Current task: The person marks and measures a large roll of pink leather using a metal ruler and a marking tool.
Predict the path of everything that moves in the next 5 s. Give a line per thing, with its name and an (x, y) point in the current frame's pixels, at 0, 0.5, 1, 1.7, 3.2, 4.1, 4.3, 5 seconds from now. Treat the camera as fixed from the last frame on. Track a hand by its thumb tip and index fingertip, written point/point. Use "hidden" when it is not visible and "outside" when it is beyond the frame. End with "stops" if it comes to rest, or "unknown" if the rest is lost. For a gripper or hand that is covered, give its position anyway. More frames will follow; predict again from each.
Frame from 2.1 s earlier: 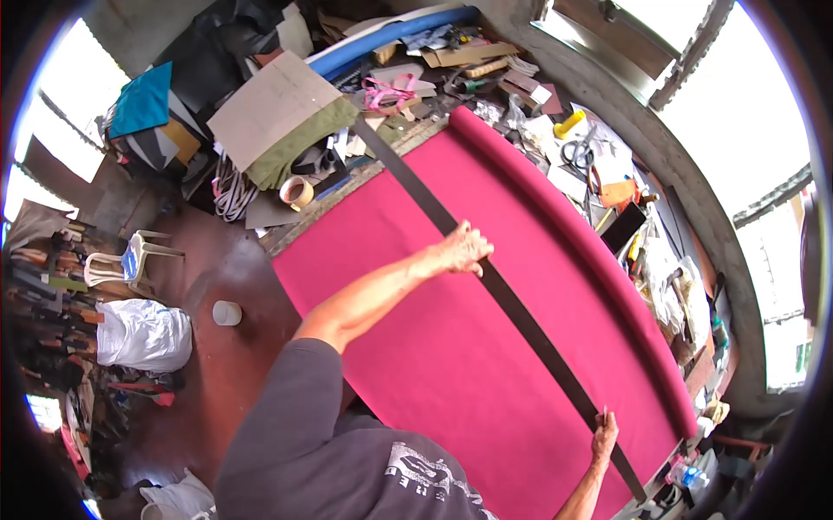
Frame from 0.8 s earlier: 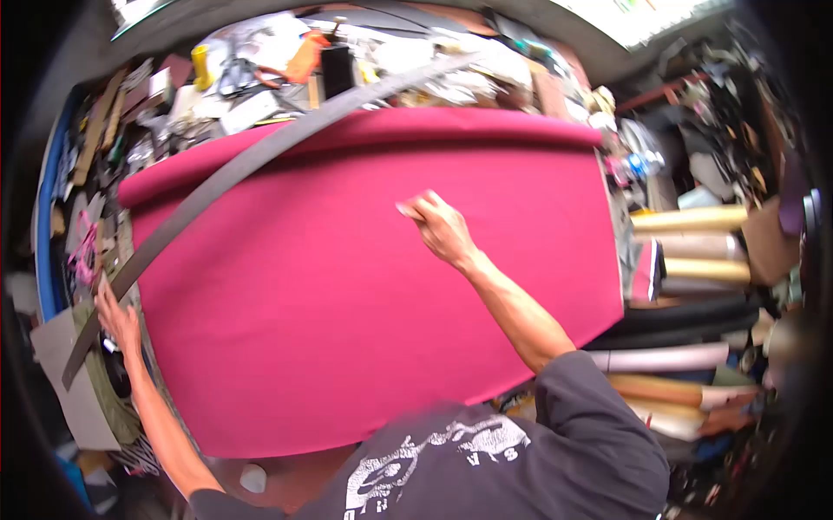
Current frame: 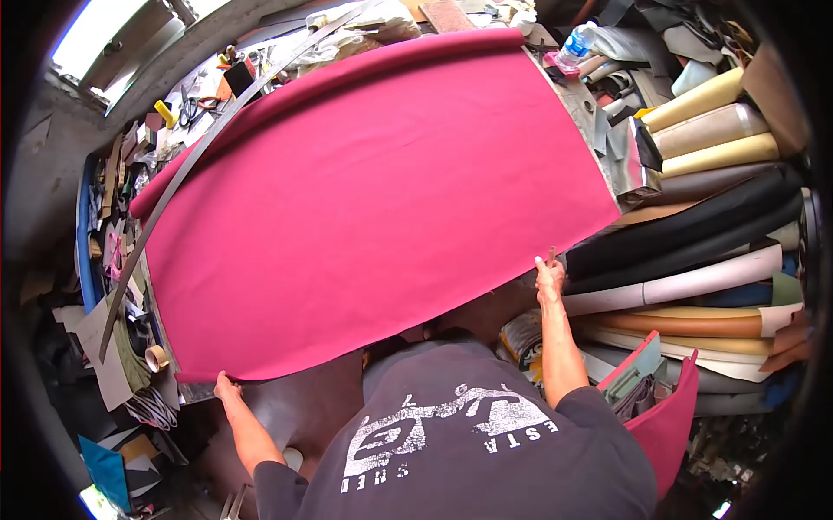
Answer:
cut pink leather sheet: (384, 260) (399, 248) (468, 199) (491, 202) (503, 206) (752, 371) (744, 447) (666, 454)
small hand cutting tool: (553, 257) (558, 259) (587, 230) (604, 222) (590, 252) (754, 433) (717, 465) (631, 513)
left hand: (227, 371)/(229, 375) (214, 334)/(220, 339) (554, 227)/(559, 205) (391, 260)/(362, 259) (376, 266)/(378, 258) (752, 188)/(749, 169) (795, 344)/(796, 327) (679, 410)/(682, 398)
right hand: (536, 254)/(543, 258) (545, 261)/(557, 257) (581, 228)/(579, 227) (598, 218)/(602, 218) (595, 225)/(600, 223) unknown

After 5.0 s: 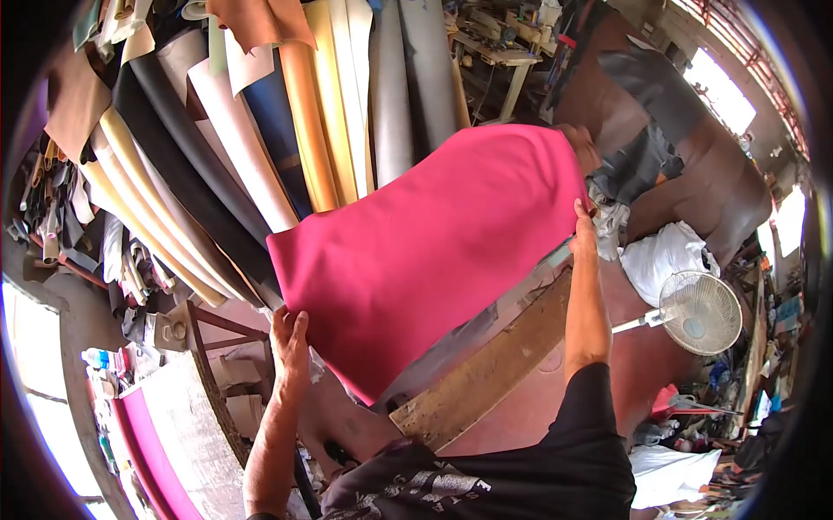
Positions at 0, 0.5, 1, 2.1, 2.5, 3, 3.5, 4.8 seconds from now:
cut pink leather sheet: (429, 253) (449, 239) (434, 248) (402, 256) (391, 272) (344, 342) (204, 383) (204, 383)
pink leather roll: (141, 461) (141, 461) (141, 461) (141, 461) (141, 461) (141, 461) (141, 461) outside
small hand cutting tool: (590, 211) hidden hidden (512, 147) (502, 156) (345, 332) (231, 497) (172, 451)
left hand: (304, 314)/(294, 303) (307, 317)/(291, 301) (309, 317)/(291, 297) (312, 320)/(290, 301) (362, 389)/(333, 366) (283, 511)/(273, 503) outside outside
right hand: (575, 200)/(578, 202) (603, 120)/(615, 99) (580, 197)/(591, 195) (525, 162)/(516, 133) (509, 162)/(506, 147) (336, 336)/(335, 316) (228, 502)/(232, 498) (166, 453)/(168, 451)

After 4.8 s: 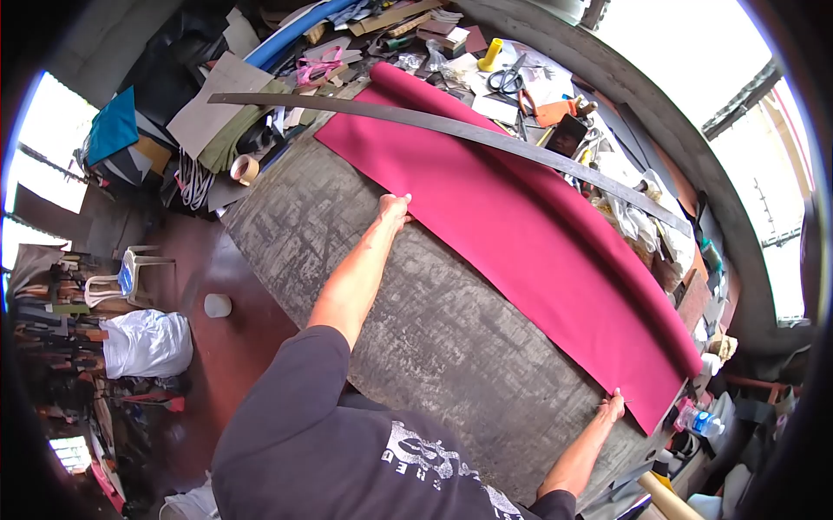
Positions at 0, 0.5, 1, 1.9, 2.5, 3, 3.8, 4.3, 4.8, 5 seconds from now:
pink leather roll: (573, 208) (533, 241) (493, 279) (485, 321) (535, 373) (533, 382) (530, 387) (491, 349) (385, 272) (343, 238)
small hand cutting tool: (608, 396) (569, 444) (536, 474) (551, 499) (560, 513) (558, 513) (554, 517) (523, 473) (461, 381) (358, 244)
left hand: (410, 193)/(410, 194) (357, 252)/(359, 250) (320, 291)/(322, 290) (308, 298)/(309, 300) (327, 334)/(323, 343) (324, 333)/(322, 339) (322, 336)/(323, 343) (332, 348)/(329, 357) (260, 270)/(261, 280) (246, 251)/(247, 260)
right hand: (617, 387)/(615, 391) (580, 434)/(576, 437) (546, 466)/(545, 467) (524, 476)/(526, 478) (560, 505)/(557, 506) (554, 508)/(552, 511) (548, 510)/(550, 512) (550, 507)/(557, 508) (461, 378)/(473, 367) (351, 265)/(364, 227)

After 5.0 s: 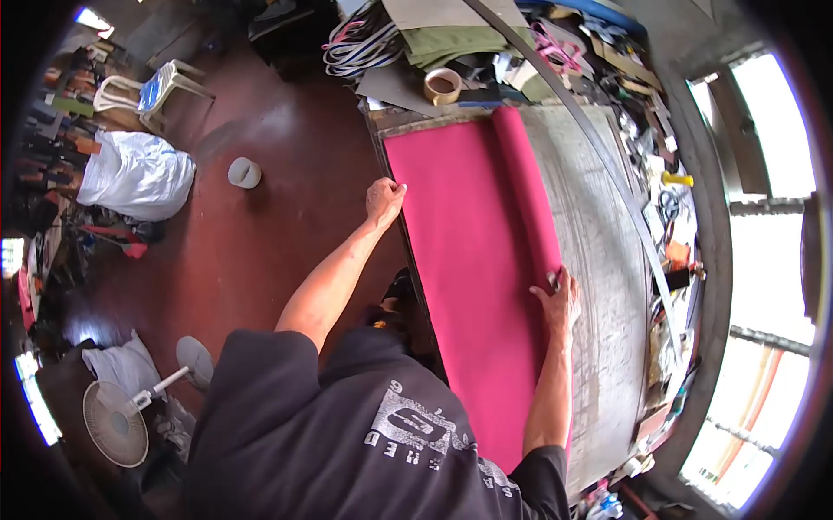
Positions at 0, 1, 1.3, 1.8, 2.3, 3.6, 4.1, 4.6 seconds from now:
pink leather roll: (547, 266) (549, 252) (546, 263) (591, 266) (631, 282) (642, 310) stops
small hand cutting tool: (553, 279) (557, 243) (538, 270) (588, 257) (633, 273) (487, 494) (478, 485) (495, 503)
left hand: (407, 187)/(396, 194) (399, 184)/(389, 181) (425, 189)/(419, 165) (442, 194)/(424, 165) (443, 194)/(427, 164) (476, 443)/(507, 436) (468, 454)/(498, 453) (476, 480)/(494, 484)
right hand: (534, 292)/(567, 270) (537, 252)/(564, 229) (536, 276)/(555, 249) (590, 265)/(600, 250) (634, 278)/(645, 269) (486, 499)/(498, 498) (478, 485)/(490, 482) (494, 507)/(505, 507)

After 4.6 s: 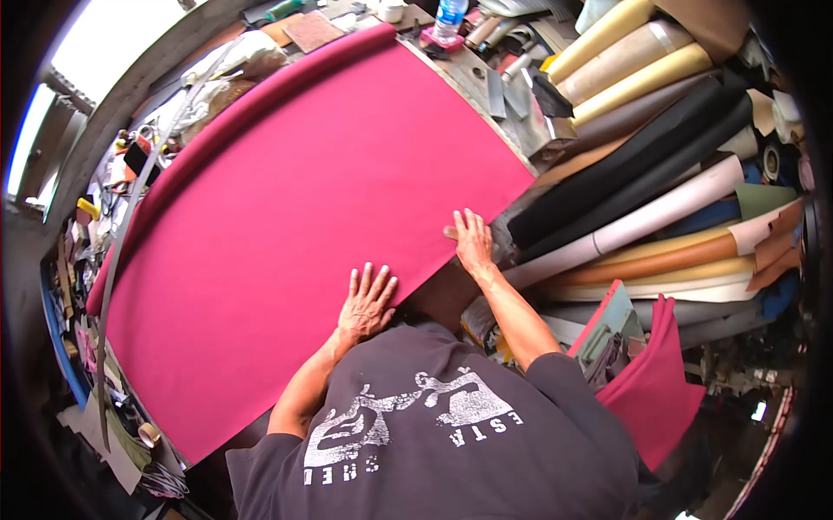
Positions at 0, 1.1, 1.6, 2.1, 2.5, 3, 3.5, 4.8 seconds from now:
small hand cutting tool: (452, 233) (360, 278) (359, 277) (267, 343) (268, 341) (263, 347) hidden (265, 348)
left hand: (393, 310)/(394, 278) (217, 366)/(195, 370) (216, 371)/(194, 373) (178, 427)/(166, 429) (173, 435)/(165, 443) (179, 382)/(167, 379) unknown
right hand: (461, 230)/(458, 210) (359, 277)/(350, 259) (363, 276)/(348, 261) (266, 342)/(252, 327) (273, 342)/(253, 324) (265, 347)/(248, 329) stops

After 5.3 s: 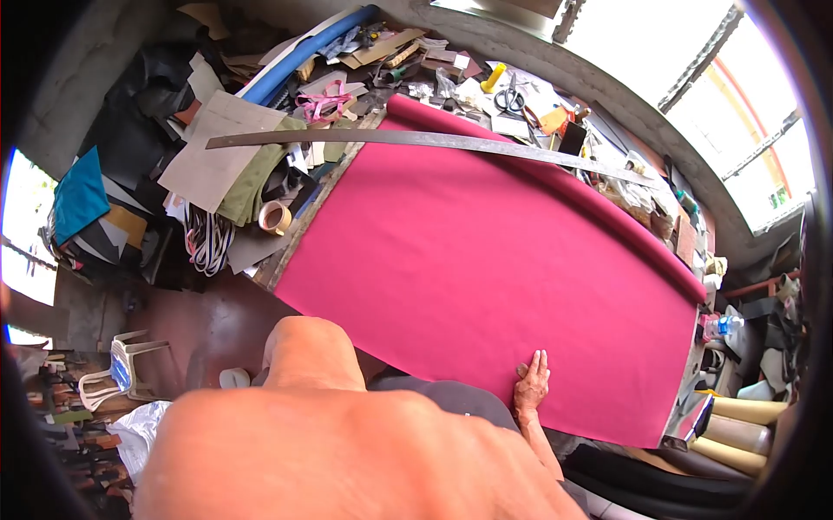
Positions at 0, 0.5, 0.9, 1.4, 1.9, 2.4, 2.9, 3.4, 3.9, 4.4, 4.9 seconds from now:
long metal ruler: (469, 143) (469, 143) (469, 143) (489, 151) (506, 150) (598, 237) (591, 279) (530, 259) (528, 259) (523, 264) (523, 264)
small hand cutting tool: (523, 370) (538, 363) (550, 357) (596, 174) (585, 156) (660, 257) (650, 313) (644, 321) (639, 327) (605, 345) (520, 388)
left hand: outside outside/(653, 516) (485, 252)/(487, 234) (349, 155)/(357, 126) (326, 137)/(340, 116) (402, 151)/(421, 135) (466, 212)/(484, 197) (465, 227)/(469, 222) (469, 233)/(470, 219) (460, 297)/(453, 270) (435, 316)/(437, 291)
right hand: (524, 367)/(539, 353) (528, 367)/(542, 350) (551, 355)/(559, 341) (600, 179)/(597, 162) (592, 162)/(591, 160) (664, 265)/(667, 255) (650, 313)/(653, 314) (648, 332)/(648, 315) (646, 335)/(645, 317) (608, 349)/(611, 332) (523, 394)/(532, 378)

